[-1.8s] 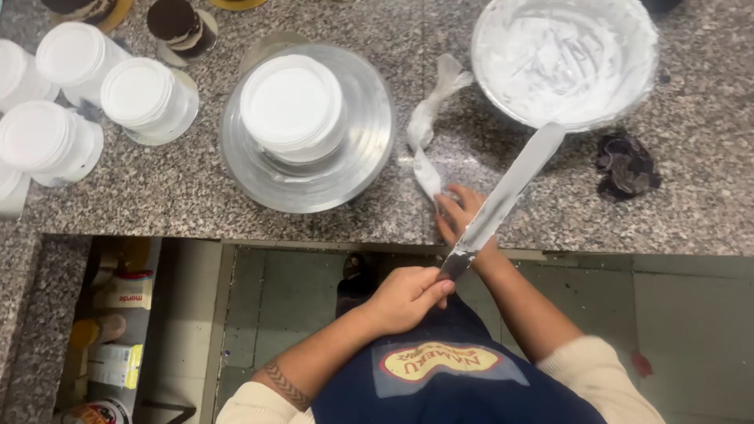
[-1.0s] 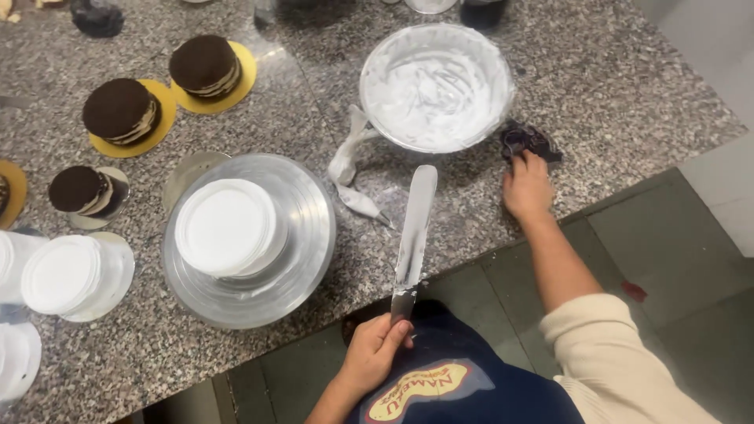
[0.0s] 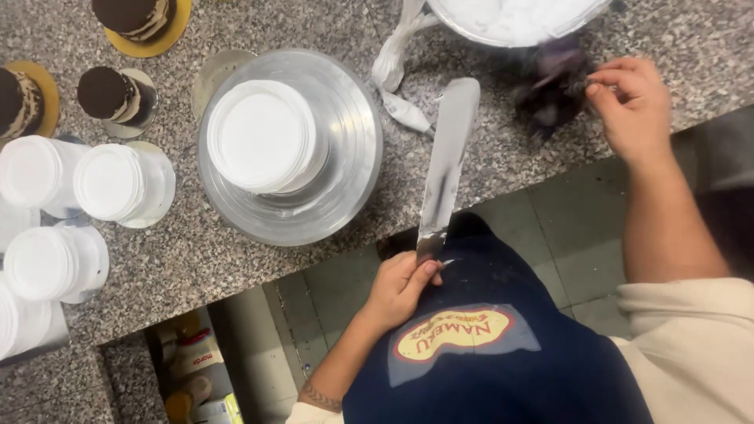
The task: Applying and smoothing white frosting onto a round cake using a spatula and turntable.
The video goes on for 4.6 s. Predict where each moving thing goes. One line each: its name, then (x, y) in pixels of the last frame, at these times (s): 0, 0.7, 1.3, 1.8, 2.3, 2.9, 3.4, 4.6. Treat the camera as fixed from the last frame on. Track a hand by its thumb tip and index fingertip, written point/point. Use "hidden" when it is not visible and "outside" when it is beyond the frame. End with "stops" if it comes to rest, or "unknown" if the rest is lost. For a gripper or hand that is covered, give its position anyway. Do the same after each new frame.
metal icing spatula: (447, 171) (487, 170) (559, 167) (522, 164) (456, 197) (380, 234) (395, 235) hidden
dark wiping cloth: (554, 87) (569, 106) (557, 82) (549, 198) (448, 199) (505, 82) (577, 103) (577, 103)
metal cake turntable: (291, 148) (291, 148) (291, 148) (291, 148) (291, 148) (291, 148) (291, 148) (270, 175)
white frosted round cake: (265, 137) (265, 137) (265, 137) (265, 137) (265, 137) (265, 137) (265, 137) (258, 162)
left hand: (432, 265)/(438, 267) (436, 264)/(437, 281) (506, 260)/(503, 275) (489, 246)/(494, 267) (441, 252)/(445, 279) (351, 308)/(352, 339) (343, 306)/(348, 318) (328, 285)/(349, 261)
right hand: (590, 90)/(595, 82) (551, 135)/(554, 126) (588, 98)/(587, 88) (533, 182)/(515, 173) (434, 222)/(418, 221) (496, 91)/(475, 73) (421, 293)/(410, 283) (514, 112)/(504, 87)

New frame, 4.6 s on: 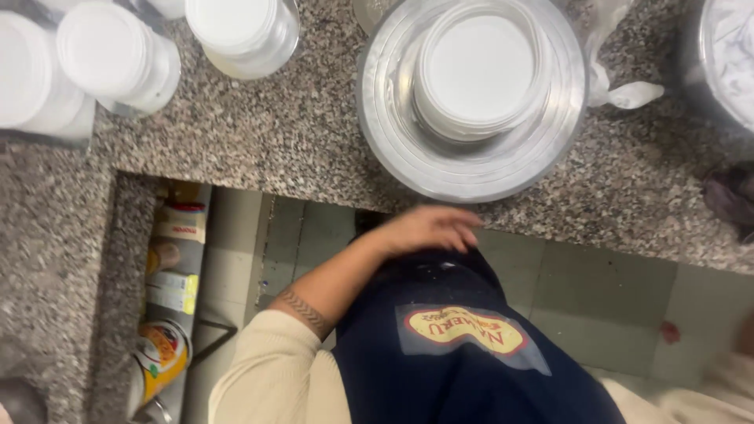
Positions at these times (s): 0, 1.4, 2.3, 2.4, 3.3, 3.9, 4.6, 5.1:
metal icing spatula: hidden (557, 190) (539, 176) (538, 177) (512, 178) (722, 127) (653, 190) (596, 183)
metal cake turntable: (472, 92) (499, 83) (499, 83) (499, 83) (499, 83) (499, 83) (487, 79) (499, 81)
white frosted round cake: (481, 71) (510, 67) (510, 67) (510, 67) (510, 67) (510, 67) (503, 54) (515, 63)
left hand: (459, 237)/(477, 223) (518, 235)/(551, 217) (514, 241)/(543, 222) (514, 241)/(542, 222) (499, 236)/(528, 214) (457, 248)/(467, 244) (456, 236)/(460, 207) (466, 265)/(479, 252)
right hand: (736, 173)/(741, 143) (540, 244)/(565, 204) (525, 236)/(546, 193) (524, 236)/(544, 193) (507, 236)/(521, 188) (698, 148)/(740, 117) (612, 239)/(648, 219) (573, 249)/(599, 218)

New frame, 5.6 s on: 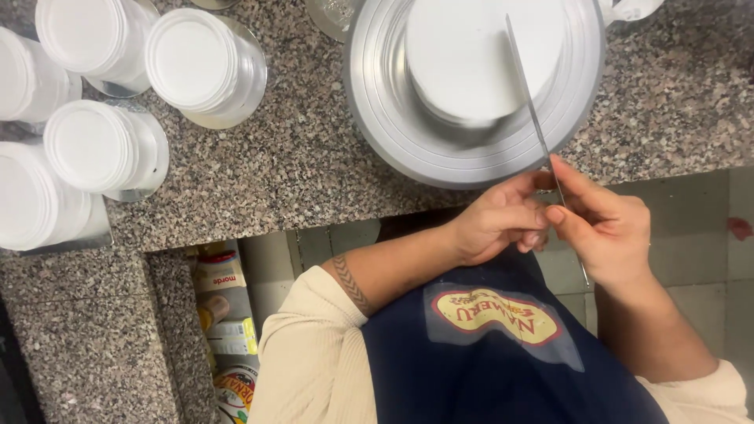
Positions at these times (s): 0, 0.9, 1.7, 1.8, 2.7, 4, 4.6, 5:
metal icing spatula: (545, 151) (535, 143) (530, 144) (528, 145) (720, 120) outside outside outside
metal cake turntable: (475, 64) (475, 64) (475, 64) (475, 64) (470, 68) (463, 66) (455, 65) (446, 75)
white frosted round cake: (484, 49) (484, 49) (484, 49) (484, 49) (481, 54) (468, 38) (453, 39) (444, 51)
left hand: (541, 217)/(566, 183) (538, 207)/(558, 180) (535, 209)/(557, 182) (533, 210)/(556, 185) (449, 185)/(461, 207) (345, 112)/(364, 99) (340, 119)/(358, 102) (359, 159)/(374, 146)
right hand: (552, 210)/(562, 162) (542, 205)/(546, 159) (539, 207)/(542, 158) (538, 207)/(543, 159) (737, 159)/(701, 190) outside outside outside

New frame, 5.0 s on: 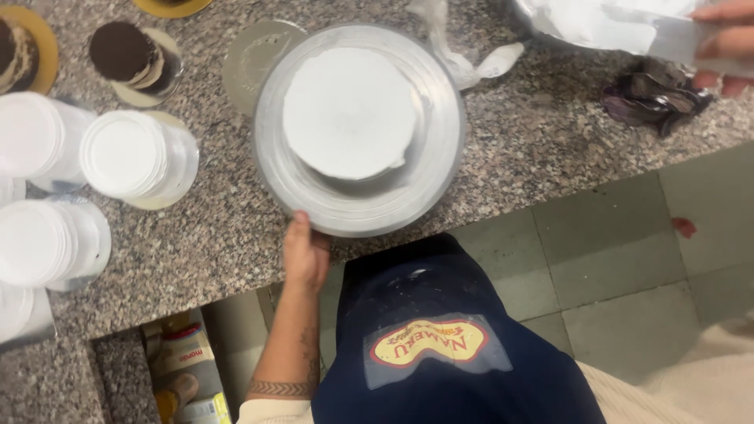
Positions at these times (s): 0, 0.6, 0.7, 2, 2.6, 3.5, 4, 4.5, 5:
metal icing spatula: (672, 39) (444, 131) (437, 128) (449, 154) (459, 131) (447, 155) (442, 152) (420, 171) (616, 67)
metal cake turntable: (359, 131) (371, 130) (366, 130) (367, 134) (378, 125) stops
white frosted round cake: (350, 113) (366, 116) (360, 118) (355, 123) (372, 111) (369, 119) stops
left hand: (297, 212)/(315, 198) (315, 221)/(323, 206) (348, 237)/(354, 218) (326, 212)/(334, 192) (326, 204)/(329, 193) (247, 173)/(263, 163) (422, 252)/(430, 234) (416, 251)/(428, 235) (409, 247)/(419, 239)
right hand: (710, 56)/(695, 24) (492, 184)/(470, 143) (476, 184)/(453, 143) (495, 201)/(475, 160) (492, 189)/(475, 151) (483, 203)/(466, 167) (479, 202)/(463, 166) (469, 217)/(447, 183) (607, 95)/(623, 61)

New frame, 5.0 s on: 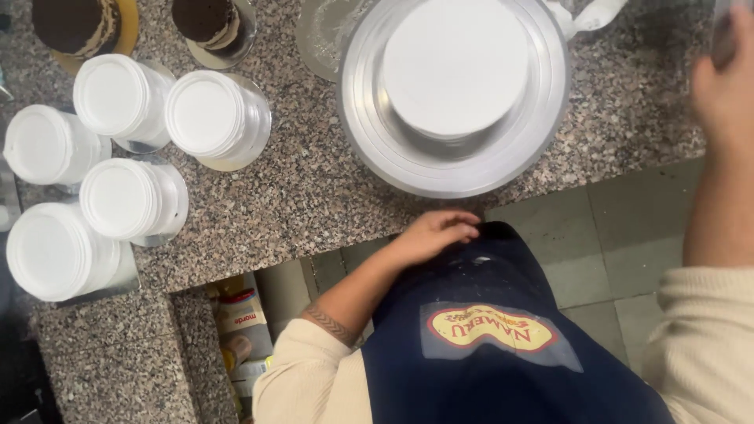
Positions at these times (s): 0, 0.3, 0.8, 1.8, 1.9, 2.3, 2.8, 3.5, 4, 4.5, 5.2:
metal icing spatula: (725, 29) (724, 109) (574, 170) (541, 162) (540, 163) (530, 157) (523, 158) (569, 148) (701, 114) (709, 101) (718, 85)
metal cake turntable: (455, 82) (455, 82) (455, 82) (455, 82) (455, 82) (455, 82) (455, 82) (453, 104) (453, 105) (456, 97) (454, 111)
white frosted round cake: (455, 66) (455, 66) (455, 66) (455, 66) (455, 66) (455, 66) (455, 66) (454, 95) (458, 87) (461, 78) (459, 91)
left hand: (467, 227)/(476, 219) (252, 160)/(274, 148) (551, 240)/(577, 203) (542, 227)/(563, 201) (540, 228)/(561, 200) (535, 227)/(556, 198) (531, 225)/(552, 194) (453, 221)/(467, 235) (451, 215)/(461, 227) (458, 220)/(466, 219) (461, 215)/(468, 218)
right hand: (707, 64)/(735, 21) (694, 175)/(719, 138) (585, 223)/(589, 180) (551, 217)/(560, 175) (549, 216)/(557, 174) (542, 214)/(545, 172) (537, 211)/(538, 169) (605, 220)/(590, 196) (706, 154)/(703, 123) unknown

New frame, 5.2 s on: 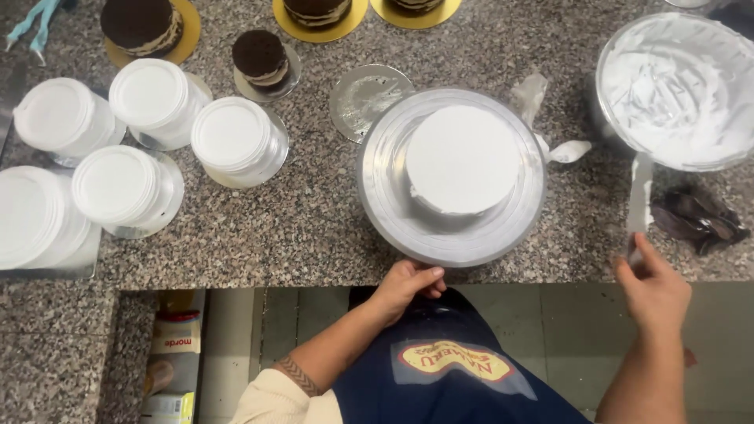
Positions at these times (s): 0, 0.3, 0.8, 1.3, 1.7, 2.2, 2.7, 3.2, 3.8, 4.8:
metal icing spatula: (640, 218) (652, 174) (651, 194) (650, 218) (650, 239) (560, 212) (545, 216) (526, 207) (523, 208) (529, 212)
metal cake turntable: (452, 178) (447, 179) (441, 175) (439, 175) (469, 167) stops
white frosted round cake: (462, 160) (457, 160) (448, 154) (446, 154) (471, 160) stops
left hand: (438, 270)/(443, 277) (440, 257)/(446, 262) (391, 220)/(396, 219) (393, 242)/(392, 223) (341, 214)/(345, 208) (524, 299)/(557, 290) (522, 291)/(547, 270) (514, 293)/(525, 255) (513, 292)/(523, 253) (527, 298)/(530, 253)
right hand: (617, 259)/(640, 235) (640, 200)/(637, 189) unknown

